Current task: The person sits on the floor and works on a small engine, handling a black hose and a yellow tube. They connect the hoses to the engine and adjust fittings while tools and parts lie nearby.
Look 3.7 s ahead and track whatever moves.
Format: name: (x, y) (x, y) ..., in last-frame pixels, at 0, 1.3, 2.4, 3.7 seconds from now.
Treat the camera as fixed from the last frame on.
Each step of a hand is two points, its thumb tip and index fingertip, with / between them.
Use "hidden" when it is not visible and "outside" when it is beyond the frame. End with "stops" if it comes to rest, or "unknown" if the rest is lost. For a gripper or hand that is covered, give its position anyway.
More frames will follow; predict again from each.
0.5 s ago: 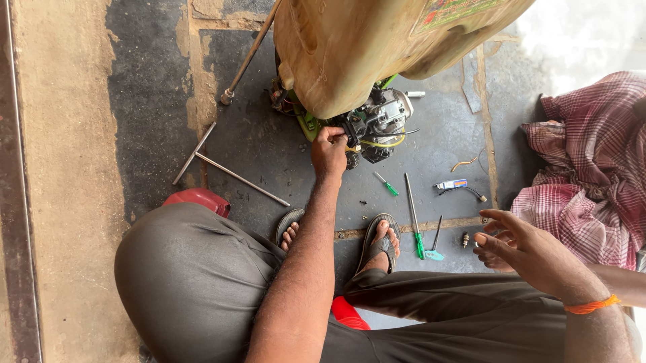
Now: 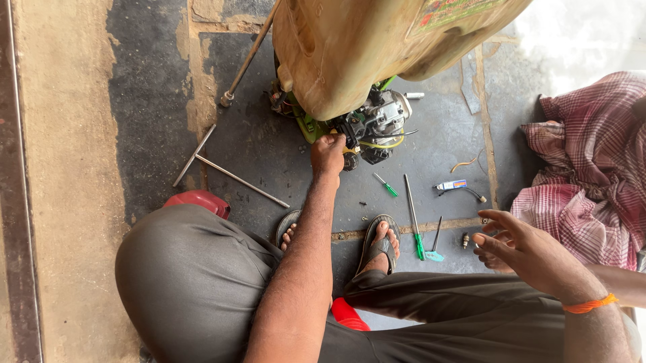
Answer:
left hand: (342, 134)/(339, 140) (329, 131)/(330, 130) (333, 127)/(332, 126) (334, 130)/(331, 121)

